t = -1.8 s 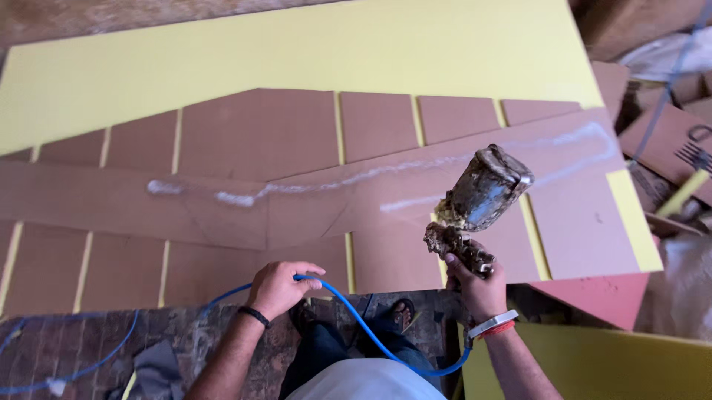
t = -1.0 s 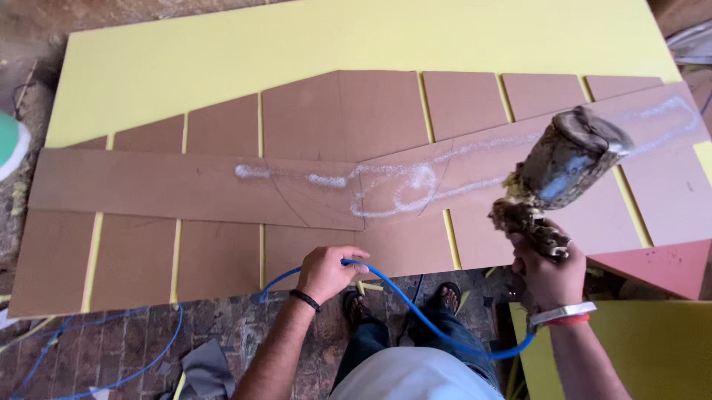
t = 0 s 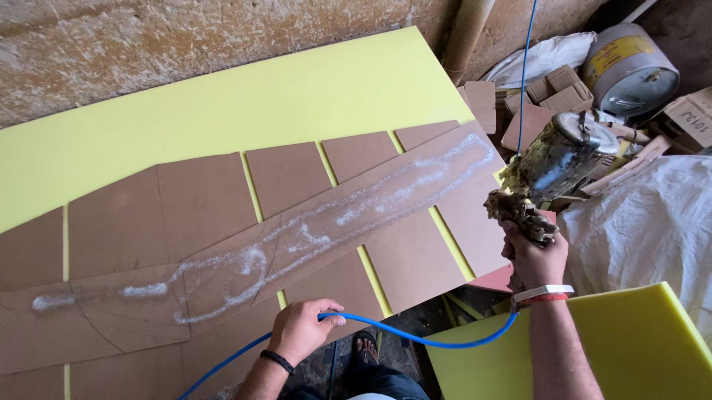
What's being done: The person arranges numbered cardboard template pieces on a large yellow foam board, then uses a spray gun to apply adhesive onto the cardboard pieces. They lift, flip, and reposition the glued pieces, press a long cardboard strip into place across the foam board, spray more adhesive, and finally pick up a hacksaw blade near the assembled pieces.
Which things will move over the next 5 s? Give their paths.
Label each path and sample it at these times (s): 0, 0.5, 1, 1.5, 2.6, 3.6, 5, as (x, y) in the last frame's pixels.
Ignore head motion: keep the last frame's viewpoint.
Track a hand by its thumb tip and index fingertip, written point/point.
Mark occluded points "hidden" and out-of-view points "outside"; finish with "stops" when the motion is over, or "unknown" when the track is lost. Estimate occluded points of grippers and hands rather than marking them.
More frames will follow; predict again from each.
glue-crusted metal spray gun: (540, 183) (549, 183) (285, 218) (78, 266) outside (77, 354) (71, 358)
blue air hose of the spray gun: (384, 327) (395, 325) (257, 372) outside outside outside outside
left hand: (344, 320)/(339, 309) (354, 321)/(348, 308) (231, 372)/(218, 356) outside outside outside outside
right hand: (507, 223)/(515, 219) (513, 224)/(520, 220) (304, 262)/(302, 250) (114, 305)/(117, 289) outside (109, 380)/(125, 370) (105, 381)/(116, 376)

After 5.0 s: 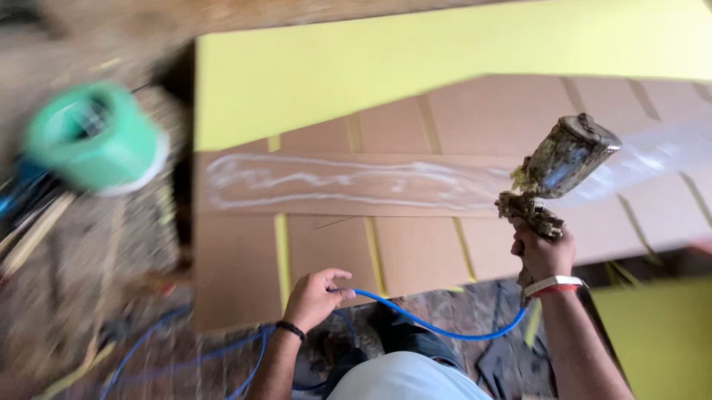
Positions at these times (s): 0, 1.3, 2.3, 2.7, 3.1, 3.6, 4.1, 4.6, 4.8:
glue-crusted metal spray gun: (547, 186) (290, 133) (148, 218) (112, 225) (112, 225) hidden hidden hidden hidden
blue air hose of the spray gun: (398, 309) (270, 314) (194, 325) (117, 336) (117, 336) hidden hidden hidden hidden
long angled cardboard strip: (506, 184) (506, 184) (506, 184) (506, 184) (506, 184) (506, 184) (575, 172) (633, 120) (662, 91)
left hand: (353, 294)/(347, 277) (251, 300)/(238, 280) (154, 273)/(140, 264) (231, 258)/(229, 244) (402, 279)/(401, 274) (486, 234)/(479, 221) (484, 180)/(473, 162) (506, 167)/(499, 158) (528, 171)/(527, 155)
right hand: (517, 220)/(520, 219) (284, 183)/(290, 164) (258, 264)/(264, 257) (348, 278)/(356, 272) (496, 303)/(496, 299) (520, 239)/(528, 231) (524, 244)/(522, 241) (541, 214)/(537, 203) (546, 184)/(541, 167)

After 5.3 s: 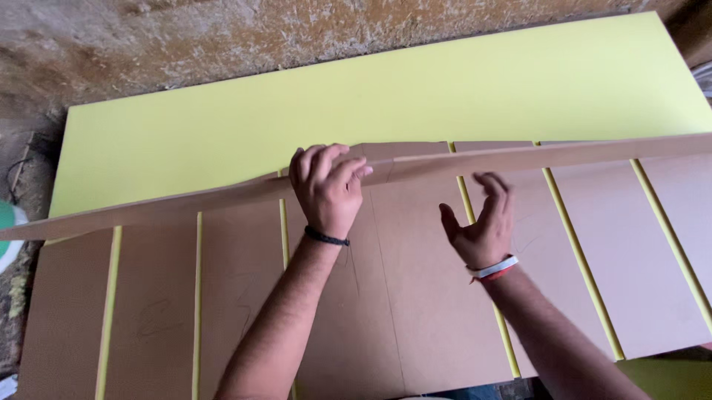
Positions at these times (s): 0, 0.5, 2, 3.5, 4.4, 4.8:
long angled cardboard strip: (389, 169) (371, 110) (359, 131) (374, 108) (265, 138) (285, 136)
left hand: (367, 166)/(358, 167) (350, 96)/(339, 74) (341, 146)/(340, 97) (296, 204)/(289, 187) (118, 199)/(93, 193) (131, 188)/(112, 185)
right hand: (443, 208)/(476, 177) (449, 156)/(445, 89) (428, 158)/(422, 142) (450, 126)/(439, 124) (164, 221)/(166, 195) (170, 231)/(171, 201)

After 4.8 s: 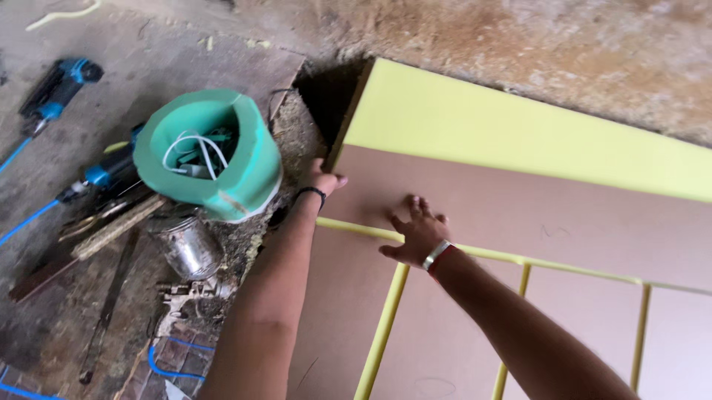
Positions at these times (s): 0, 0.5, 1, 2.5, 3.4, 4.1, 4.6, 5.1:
long angled cardboard strip: (601, 228) outside stops
hacksaw blade: (109, 302) (109, 302) (109, 302) (114, 287) (198, 340) (386, 219) (318, 202) (343, 209)
left hand: (348, 173)/(326, 155) (448, 347)/(445, 306) (436, 370)/(443, 332) (154, 316)/(138, 294) outside/(281, 386) (365, 249)/(338, 224) (355, 256)/(327, 231) (349, 259)/(325, 233)
right hand: (382, 252)/(388, 211) (500, 334)/(510, 312) outside outside/(337, 393) outside/(289, 384) (441, 249)/(432, 226) (374, 205)/(348, 194) (398, 215)/(368, 204)

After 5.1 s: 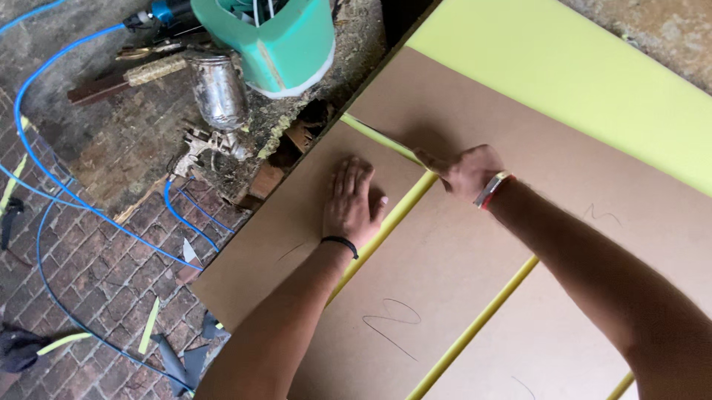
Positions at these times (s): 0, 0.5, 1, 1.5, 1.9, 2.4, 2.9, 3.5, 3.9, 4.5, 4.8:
hacksaw blade: (395, 143) (472, 186) (546, 233) (592, 249) (652, 283) outside outside outside outside outside outside
left hand: (382, 200)/(367, 165) (377, 198)/(363, 166) (615, 361)/(622, 334) (610, 335)/(595, 302) (593, 326)/(580, 295) (583, 323)/(574, 292) (580, 322)/(573, 290) (585, 323)/(575, 290) outside outside outside
right hand: (450, 174)/(423, 150) (548, 235)/(515, 208) (634, 288)/(603, 260) (687, 294)/(649, 270) outside outside outside outside outside outside outside

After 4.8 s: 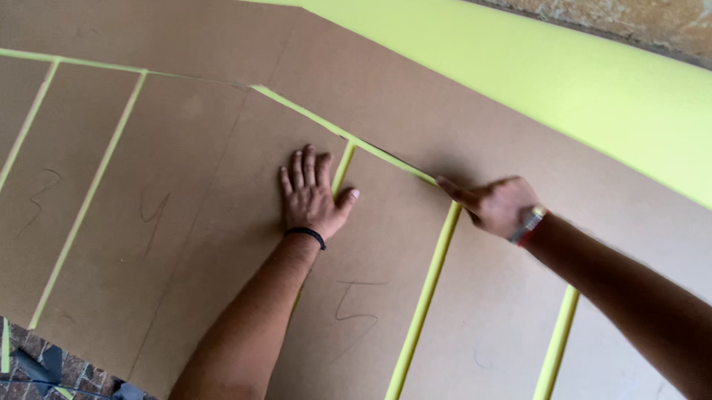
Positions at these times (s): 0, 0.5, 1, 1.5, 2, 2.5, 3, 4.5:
hacksaw blade: (403, 162) (478, 200) (549, 241) (619, 288) outside (628, 236) (396, 37) (494, 114)
left hand: (355, 189)/(321, 150) (412, 207)/(376, 176) (555, 307)/(513, 259) (515, 295)/(485, 253) (500, 288)/(474, 246) (476, 253)/(464, 220) (358, 81)/(329, 51) (390, 95)/(351, 64)
right hand: (467, 202)/(437, 176) (557, 241)/(519, 217) (637, 288)/(604, 265) outside/(686, 320) outside (661, 322)/(673, 314) (453, 81)/(449, 61) (549, 146)/(521, 123)

